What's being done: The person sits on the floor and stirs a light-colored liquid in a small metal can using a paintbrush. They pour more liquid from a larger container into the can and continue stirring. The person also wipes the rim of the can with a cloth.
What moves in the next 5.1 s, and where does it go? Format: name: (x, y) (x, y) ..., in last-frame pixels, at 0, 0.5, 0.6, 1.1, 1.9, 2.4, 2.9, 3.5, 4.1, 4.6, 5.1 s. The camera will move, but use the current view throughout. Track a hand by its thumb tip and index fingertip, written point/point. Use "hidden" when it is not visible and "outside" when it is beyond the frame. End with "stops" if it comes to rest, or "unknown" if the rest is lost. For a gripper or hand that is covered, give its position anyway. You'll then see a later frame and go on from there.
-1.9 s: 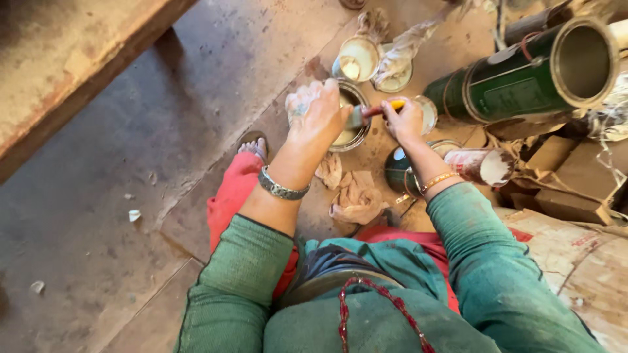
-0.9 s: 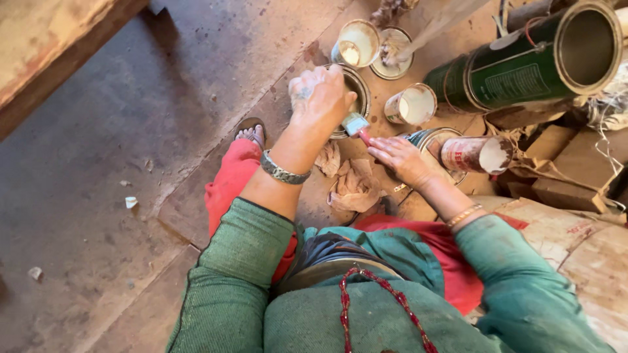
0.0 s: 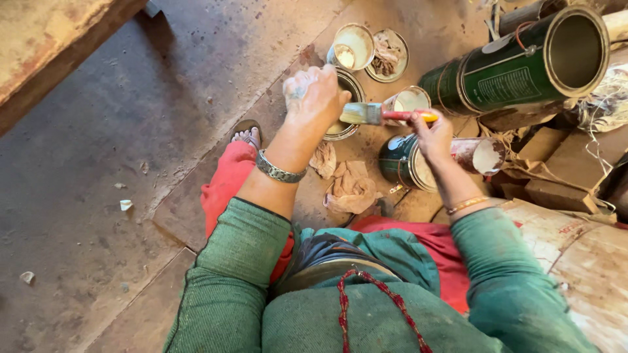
paintbrush with red and yellow handle: (388, 115) (336, 127) (332, 125) (326, 133) (341, 128) (346, 107) (352, 98) (351, 98) hidden hidden hidden
green metal can of cream-colored liquid: (334, 104) (334, 104) (334, 104) (329, 115) (329, 122) (322, 107) (322, 95) (316, 94) (323, 96) (322, 85) (324, 87)
left hand: (348, 95)/(329, 82) (326, 87)/(308, 74) (308, 85)/(295, 82) (294, 114)/(285, 117) (274, 135)/(286, 144) (276, 135)/(285, 148) (266, 113)/(274, 124) (244, 101)/(248, 124) (248, 91)/(252, 116) (234, 76)/(242, 105) (239, 79)/(245, 107)
right hand: (411, 116)/(412, 114) (325, 144)/(323, 131) (322, 144)/(323, 131) (314, 146)/(319, 134) (308, 147)/(316, 137) (309, 130)/(319, 123) (311, 103)/(321, 99) (319, 89)/(326, 87) (332, 78)/(338, 79) (335, 64)/(338, 64) (338, 67)/(342, 67)

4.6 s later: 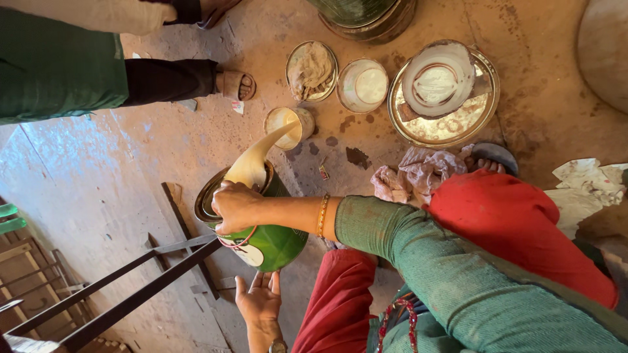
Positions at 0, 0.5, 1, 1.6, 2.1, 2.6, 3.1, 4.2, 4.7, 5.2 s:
paintbrush with red and yellow handle: hidden hidden (257, 181) (253, 175) (253, 171) (273, 194) (300, 184) (264, 205) (267, 196) (269, 202)
green metal can of cream-colored liquid: (255, 216) (258, 212) (253, 199) (253, 187) (255, 180) (274, 196) (295, 185) (269, 183) stops
translucent plastic cup with cream residue: (289, 127) (289, 127) (289, 127) (289, 127) (289, 127) (289, 127) (289, 127) (289, 127) (261, 110) (201, 138)
left hand: (236, 277)/(265, 267) (240, 272)/(269, 264) (249, 258)/(276, 248) (256, 239)/(285, 231) (260, 228)/(293, 223) (285, 213)/(295, 202) (299, 214)/(311, 211) (272, 201)/(263, 198) (274, 197)/(264, 192) (274, 198)/(265, 199)
right hand: (223, 232)/(229, 218) (226, 227)/(232, 213) (231, 230)/(235, 215) (236, 225)/(238, 213) (243, 223)/(243, 213) (280, 239)/(273, 230) (300, 229)/(299, 217) (249, 170)/(255, 169) (276, 99)/(284, 96) (209, 95)/(215, 90)

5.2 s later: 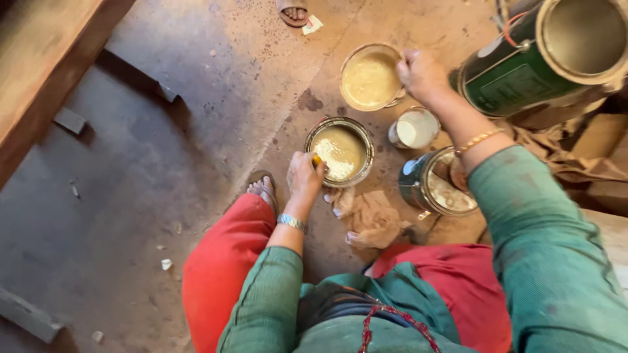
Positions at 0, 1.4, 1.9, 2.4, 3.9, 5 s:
paintbrush with red and yellow handle: (317, 161) (317, 161) (316, 161) (318, 164) (321, 164) (299, 160)
translucent plastic cup with cream residue: (373, 77) hidden hidden (364, 96) (345, 101) hidden
small red-stained tin with white interior: (459, 172) (459, 172) (459, 172) (459, 172) (459, 172) (488, 174)
left hand: (324, 163)/(316, 155) (322, 160)/(312, 154) (322, 161)/(312, 154) (325, 164)/(316, 160) (319, 170)/(313, 166) (454, 189)/(457, 162)

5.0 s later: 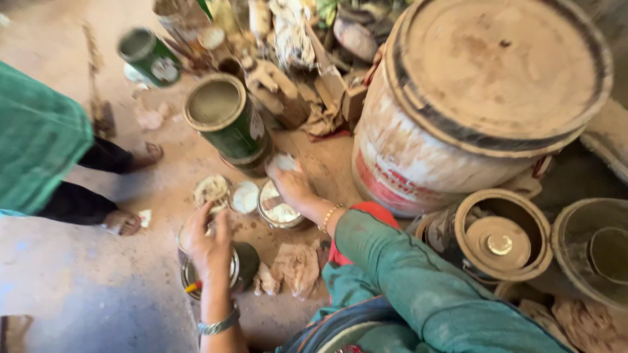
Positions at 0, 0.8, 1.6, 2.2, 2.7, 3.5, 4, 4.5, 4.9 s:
small red-stained tin with white interior: (283, 171) (472, 216) hidden hidden hidden (457, 61) (547, 40) (576, 34) outside
large dusty round drum lid: (498, 69) (548, 28) outside outside outside outside outside outside outside
left hand: (225, 212)/(208, 202) (509, 81)/(511, 70) (533, 4)/outside (536, 24)/outside (515, 18)/outside outside outside outside outside
right hand: (272, 192)/(267, 179) (475, 225)/(464, 217) (452, 55)/(443, 51) (424, 49)/(416, 44) (415, 69)/(407, 63) (462, 40)/(457, 26) (522, 36)/(501, 23) (559, 30)/(540, 20) outside

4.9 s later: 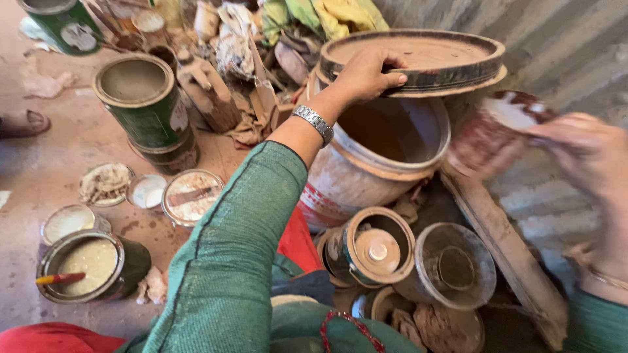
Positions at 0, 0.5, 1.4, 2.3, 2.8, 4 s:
small red-stained tin with white interior: (498, 134) (530, 152) (156, 216) (160, 220) (148, 165) (128, 227)
large dusty round drum lid: (413, 62) (383, 106) hidden hidden hidden hidden
left hand: (402, 80)/(401, 68) (377, 164)/(374, 151) (8, 294)/outside (18, 288)/outside (3, 281)/outside outside
right hand: (525, 141)/(520, 135) (539, 176)/(530, 165) (164, 203)/(151, 212) (154, 208)/(136, 216) (176, 143)/(154, 150) (116, 227)/(115, 227)

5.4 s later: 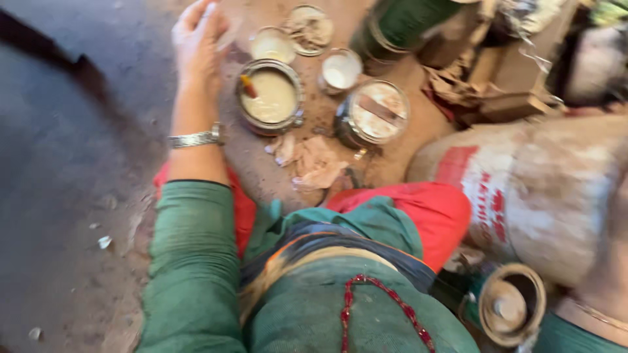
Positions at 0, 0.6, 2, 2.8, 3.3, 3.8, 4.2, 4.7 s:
paintbrush with red and yellow handle: (248, 86) (269, 83) (287, 68) hidden hidden (288, 81) (274, 84) (284, 84)
left hand: (214, 8)/(210, 3) outside outside outside outside outside outside outside
right hand: (576, 148)/(588, 132) (263, 93)/(265, 80) (281, 78)/(284, 78) (264, 76)/(259, 63) (282, 72)/(280, 65) (284, 70)/(282, 82) (272, 92)/(281, 88) (283, 89)/(277, 80)

